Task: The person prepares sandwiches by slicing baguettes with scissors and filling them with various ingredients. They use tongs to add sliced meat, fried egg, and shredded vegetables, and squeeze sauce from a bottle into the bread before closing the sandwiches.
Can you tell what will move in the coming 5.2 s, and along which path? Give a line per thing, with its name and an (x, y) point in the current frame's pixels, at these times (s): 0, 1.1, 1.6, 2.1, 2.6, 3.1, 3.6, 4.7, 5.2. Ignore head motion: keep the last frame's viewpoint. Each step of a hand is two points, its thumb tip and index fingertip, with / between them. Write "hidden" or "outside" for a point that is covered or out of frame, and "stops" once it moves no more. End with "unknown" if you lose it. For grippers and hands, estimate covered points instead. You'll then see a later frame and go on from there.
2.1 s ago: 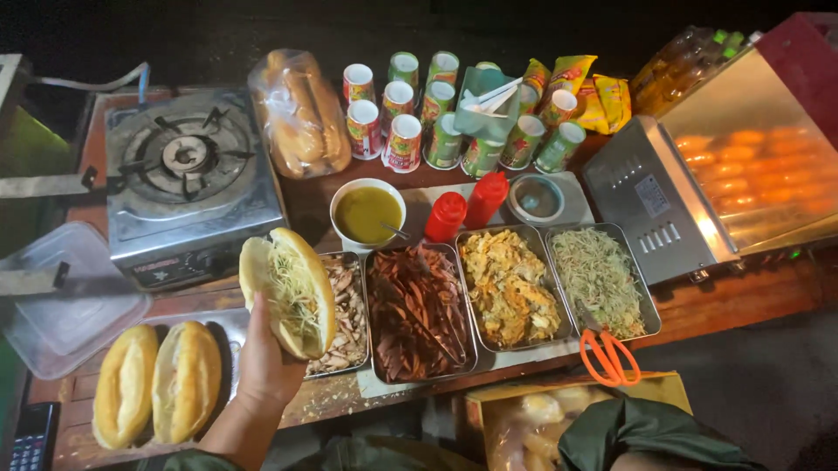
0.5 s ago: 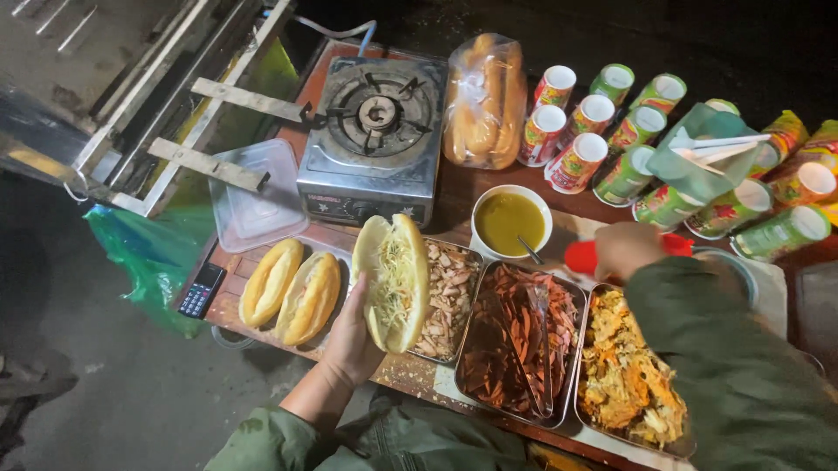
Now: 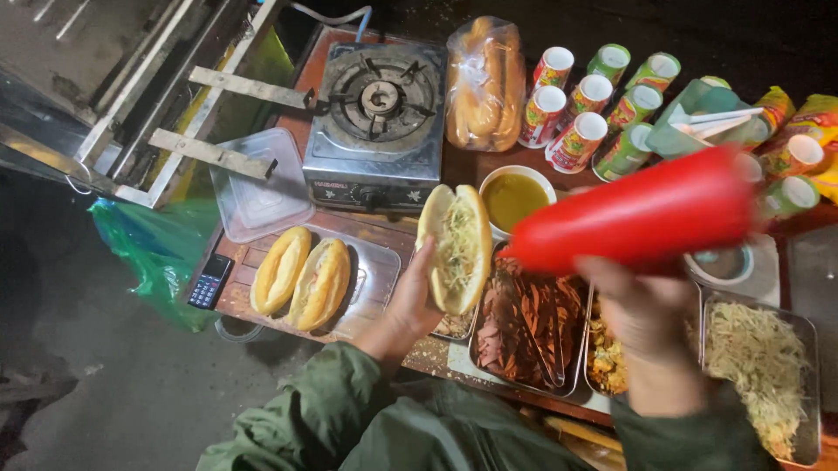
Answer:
baguette sandwich with red sauce and meat: (454, 249) (484, 264) (417, 276) (391, 281) (403, 292) (413, 301) (422, 308) (430, 301) (453, 305)
red squeeze sauce bottle: (628, 217) (592, 204) (596, 241) (593, 231) stops
shiny metal tongs: (557, 321) (557, 321) (557, 321) (550, 305) (584, 339) (585, 359) (585, 354) (571, 362) (496, 339)
left hand: (433, 238)/(462, 245) (459, 246)/(485, 254) (396, 265)/(422, 268) (373, 274)/(398, 274) (384, 283)/(410, 290) (401, 288)/(423, 300) (410, 292)/(431, 305) (414, 287)/(437, 295) (434, 292)/(456, 304)
right hand: (590, 261)/(627, 196) (563, 218)/(594, 192) (592, 249)/(615, 231) (532, 345)/(564, 312) (587, 381)/(600, 368) (593, 414)/(603, 395) (585, 404)/(597, 387) (588, 408)/(590, 391) (520, 401)/(518, 368)

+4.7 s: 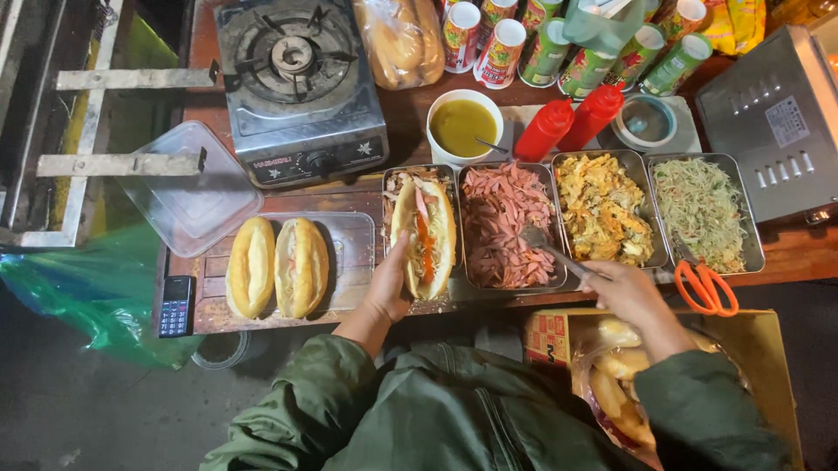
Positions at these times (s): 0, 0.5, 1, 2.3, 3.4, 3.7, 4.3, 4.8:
baguette sandwich with red sauce and meat: (424, 238) (446, 236) (439, 232) (404, 242) (410, 240) (377, 253) (356, 261) (343, 269)
shiny metal tongs: (559, 256) (492, 256) (506, 277) (582, 228) (479, 239) (524, 224) (504, 230) (474, 226)
left hand: (407, 227)/(427, 233) (426, 228)/(448, 235) (418, 225)/(444, 228) (386, 232)/(407, 235) (395, 241)/(411, 231) (364, 249)/(382, 243) (339, 256)/(356, 251) (323, 262)/(343, 258)
right hand: (592, 283)/(587, 270) (541, 291)/(528, 266) (547, 302)/(531, 279) (605, 258)/(602, 242) (529, 264)/(513, 247) (577, 262)/(560, 238) (527, 258)/(520, 234) (503, 247)/(490, 228)

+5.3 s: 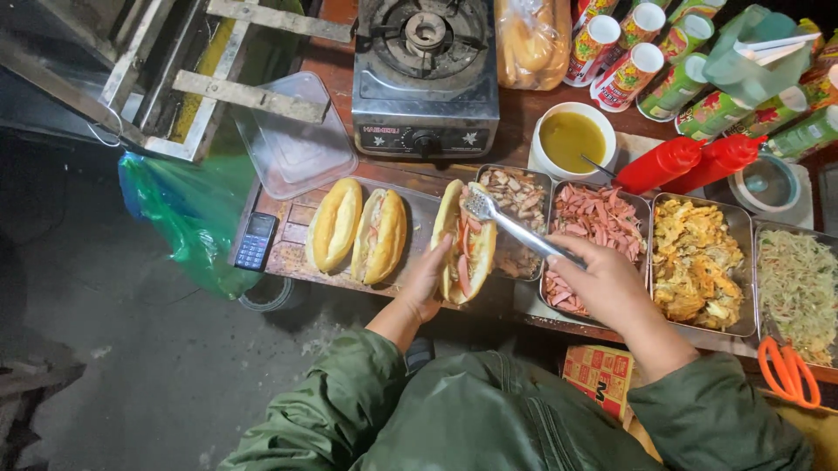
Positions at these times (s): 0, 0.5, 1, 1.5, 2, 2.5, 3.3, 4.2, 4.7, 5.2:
baguette sandwich with red sauce and meat: (465, 242) (429, 245) (434, 243) (442, 245) (448, 242) (451, 245) (438, 241) (452, 225) (485, 232) (444, 232)
shiny metal tongs: (520, 232) (559, 240) (571, 256) (571, 254) (574, 243) (547, 240) (574, 267) (574, 242) (599, 259) (599, 259)
left hand: (451, 232)/(453, 231) (416, 234)/(427, 235) (419, 230)/(435, 233) (428, 234)/(432, 231) (435, 233)/(438, 232) (436, 240)/(454, 237) (421, 231)/(435, 231) (425, 220)/(460, 217) (444, 216)/(488, 217) (469, 271)/(437, 225)
right hand: (561, 262)/(550, 240) (585, 277)/(582, 256) (607, 284)/(598, 263) (603, 287)/(596, 267) (624, 281)/(617, 261) (596, 284)/(584, 260) (604, 298)/(597, 281) (622, 295)/(608, 266) (531, 264)/(543, 226) (465, 239)/(460, 232)

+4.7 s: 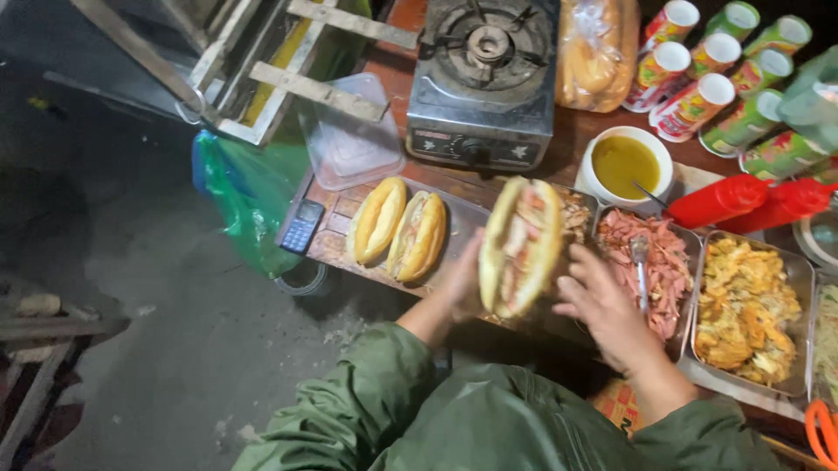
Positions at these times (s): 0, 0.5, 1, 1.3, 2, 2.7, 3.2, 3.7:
baguette sandwich with red sauce and meat: (521, 246) (479, 240) (447, 245) (442, 244) (429, 233) (419, 230) stops
filled golden baguette sandwich: (418, 237) (418, 237) (413, 230) (416, 231) (400, 218) (400, 220) (392, 217) (399, 204)
left hand: (482, 225)/(525, 231) (500, 282)/(473, 234) (409, 263)/(383, 247) (417, 271)/(395, 242) (409, 254)/(391, 223) (383, 215)/(366, 197) (376, 221)/(356, 188) (387, 213)/(372, 187)
right hand: (565, 283)/(580, 247) (500, 249)/(496, 243) (434, 249)/(472, 242) (424, 253)/(467, 240) (418, 228)/(447, 228) (397, 242)/(444, 217) (396, 242)/(440, 215) (392, 245)/(435, 216)

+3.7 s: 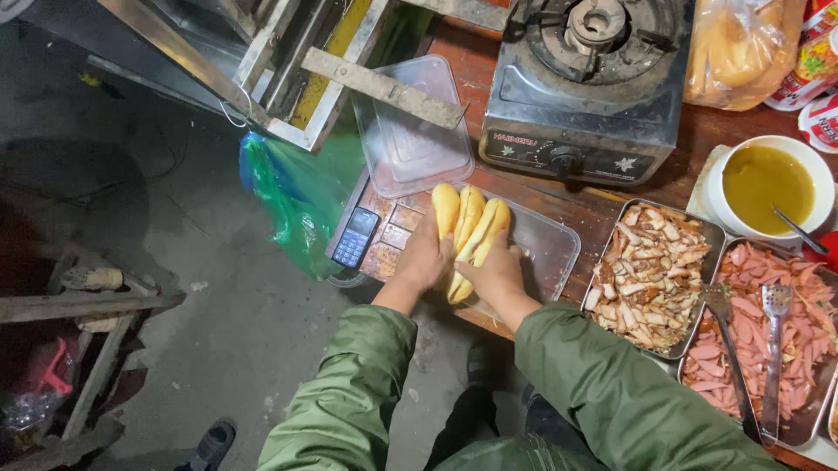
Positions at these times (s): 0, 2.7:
left hand: (453, 233)/(435, 199) (492, 202)/(516, 178)
right hand: (455, 267)/(505, 233) outside

